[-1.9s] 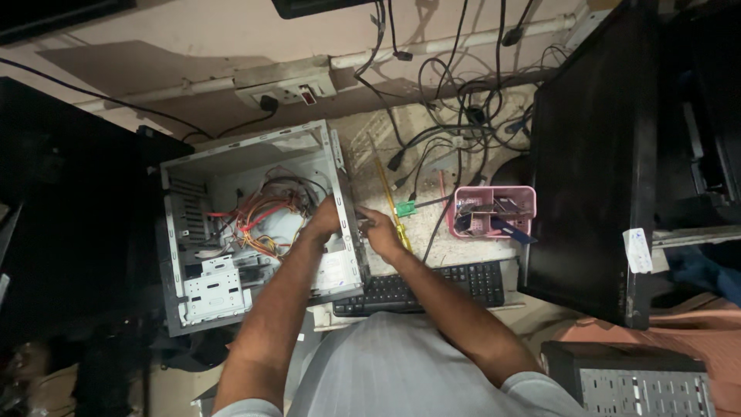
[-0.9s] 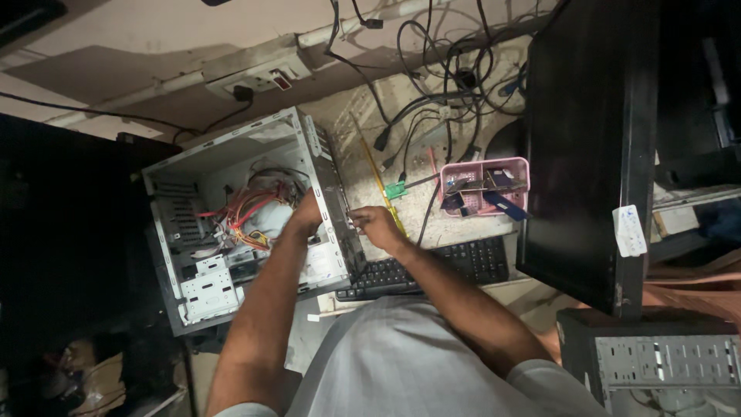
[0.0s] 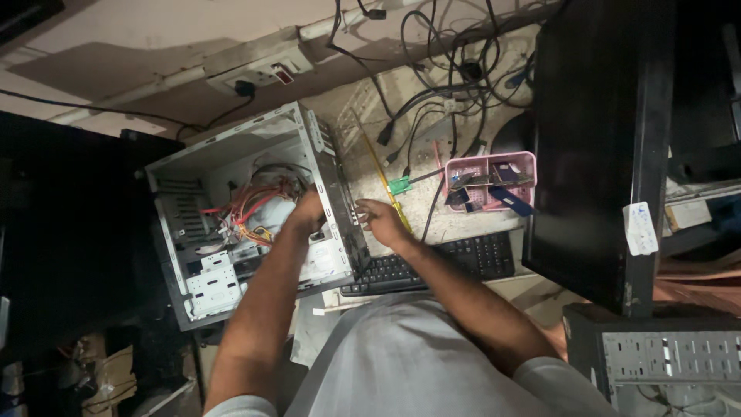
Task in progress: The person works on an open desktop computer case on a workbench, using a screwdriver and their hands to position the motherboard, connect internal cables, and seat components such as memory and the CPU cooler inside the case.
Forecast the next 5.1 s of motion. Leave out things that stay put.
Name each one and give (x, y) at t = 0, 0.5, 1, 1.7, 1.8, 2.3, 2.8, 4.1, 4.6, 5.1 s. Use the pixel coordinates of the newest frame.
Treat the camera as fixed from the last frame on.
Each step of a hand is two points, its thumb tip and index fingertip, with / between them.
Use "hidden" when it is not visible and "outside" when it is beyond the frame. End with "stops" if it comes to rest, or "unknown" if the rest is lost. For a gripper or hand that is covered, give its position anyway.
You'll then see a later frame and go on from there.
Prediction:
left hand: (344, 184)/(349, 183) (339, 182)/(347, 184) (340, 185)/(344, 186) (339, 190)/(343, 191) (339, 189)/(343, 189) (340, 187)/(344, 190) (343, 186)/(347, 187) (350, 205)/(332, 181) (359, 244)/(351, 217) (334, 265)/(337, 238)
right hand: (363, 215)/(348, 196) (349, 210)/(342, 191) (353, 216)/(341, 190) (354, 217)/(341, 192) (355, 217)/(341, 192) (358, 217)/(344, 193) (355, 215)/(343, 191) (374, 162)/(369, 132) (346, 170)/(332, 158) (349, 214)/(344, 207)

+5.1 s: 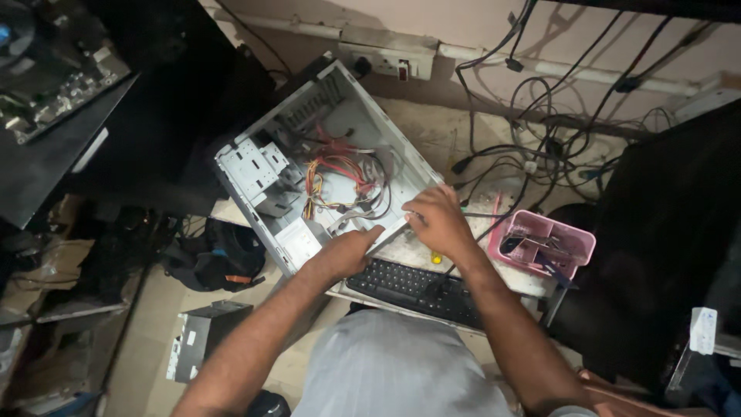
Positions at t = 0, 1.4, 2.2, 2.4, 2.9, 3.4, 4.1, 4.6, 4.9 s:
open grey desktop computer case: (330, 180) (321, 171) (334, 166) (333, 166) (336, 165) stops
left hand: (364, 258)/(379, 235) (346, 267)/(369, 251) (352, 262)/(354, 252) (351, 260)/(356, 250) stops
right hand: (408, 219)/(405, 211) (382, 261)/(386, 244) (379, 258)/(379, 251) (382, 257)/(384, 252) (382, 260)/(372, 254) (379, 236)/(389, 238) (390, 241)/(390, 239) (386, 239)/(382, 242) (377, 235)/(374, 240)

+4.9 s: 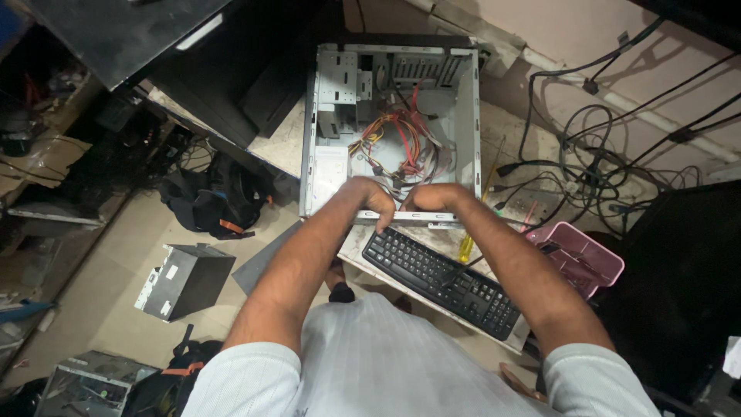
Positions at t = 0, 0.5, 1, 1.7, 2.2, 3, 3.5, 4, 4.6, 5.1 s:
open grey desktop computer case: (394, 132) (392, 131) (392, 130) (393, 131) (394, 130) (393, 132) (392, 128) (393, 126) (395, 139) (392, 155)
left hand: (377, 231)/(386, 227) (375, 230)/(384, 224) (376, 230)/(385, 225) (379, 229)/(389, 226) (380, 232)/(388, 228) (384, 237)/(390, 236) (382, 230)/(391, 224) (380, 233)/(391, 228) (383, 234)/(387, 225) (427, 232)/(423, 230)
right hand: (407, 214)/(401, 218) (406, 212)/(407, 217) (409, 219)/(403, 220) (408, 230)/(401, 231) (405, 227)/(398, 226) (384, 216)/(387, 218) (362, 197)/(365, 205) (365, 199)/(369, 203) (411, 229)/(419, 210) (453, 198)/(454, 200)

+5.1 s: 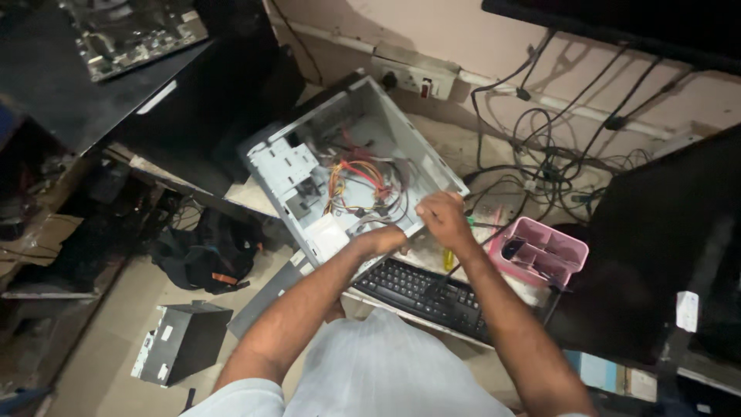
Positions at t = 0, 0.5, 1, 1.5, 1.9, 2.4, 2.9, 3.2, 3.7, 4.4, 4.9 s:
left hand: (405, 249)/(403, 248) (416, 193)/(422, 212) (420, 229)/(421, 233) (420, 239)/(422, 243) (422, 243)/(419, 245) (427, 246)/(423, 242) (435, 242)/(425, 242) (436, 245)/(426, 245) (434, 245)/(425, 244) (426, 238)/(425, 238) (423, 236)/(425, 234)
right hand: (418, 210)/(421, 213) (424, 161)/(421, 163) (425, 238)/(419, 229) (432, 241)/(425, 233) (433, 245)/(428, 237) (441, 255)/(432, 252) (445, 249)/(437, 240) (448, 251)/(438, 244) (450, 250)/(435, 243) (441, 241)/(424, 236) (440, 240)/(420, 234)

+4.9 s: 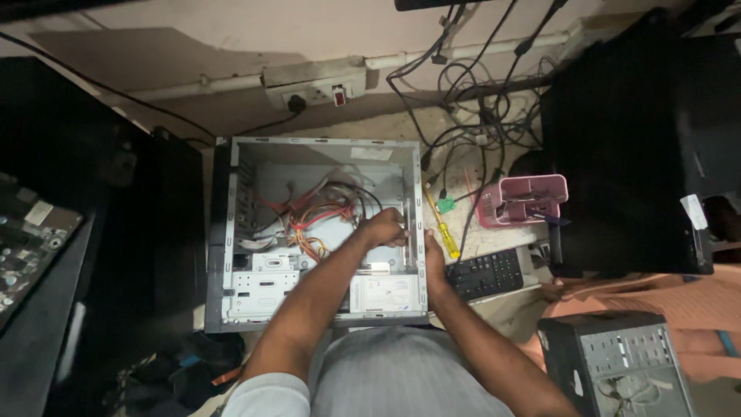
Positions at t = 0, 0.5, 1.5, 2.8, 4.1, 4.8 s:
left hand: (410, 232)/(408, 228) (408, 233)/(401, 230) (412, 223)/(408, 208) (408, 224)/(411, 205) (408, 228)/(407, 203) (408, 224)/(406, 217)
right hand: (430, 229)/(409, 235) (429, 228)/(408, 233) (422, 221)/(401, 223) (402, 215)/(400, 217) (404, 221)/(410, 223) (409, 214)/(408, 210)

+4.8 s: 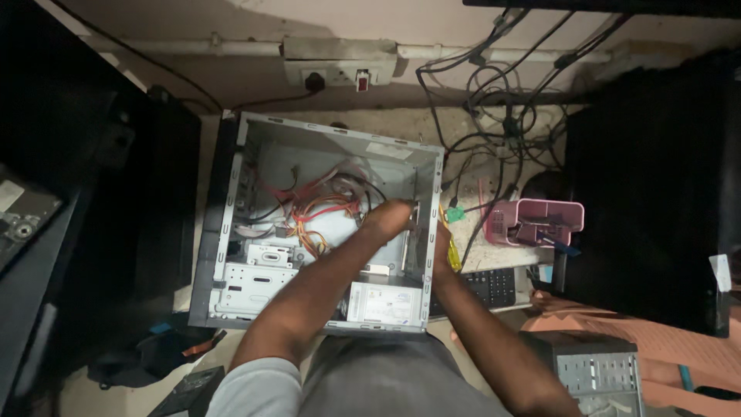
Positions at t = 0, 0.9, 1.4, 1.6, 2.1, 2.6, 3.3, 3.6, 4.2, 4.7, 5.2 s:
left hand: (412, 229)/(410, 221) (413, 228)/(416, 217) (413, 232)/(415, 218) (412, 238)/(416, 215) (405, 254)/(415, 215) (412, 246)/(423, 221) (407, 251)/(413, 209) (407, 264)/(415, 218) (407, 264)/(410, 231) (404, 269)/(410, 250) (411, 254)/(410, 246)
right hand: (415, 219)/(414, 214) (424, 215)/(416, 216) (419, 218)/(413, 218) (420, 229)/(414, 228) (422, 234)/(414, 232) (422, 232)/(413, 233) (424, 229)/(414, 233) (407, 243)/(413, 231) (420, 235)/(418, 236) (414, 254)/(417, 244) (419, 249)/(415, 244)

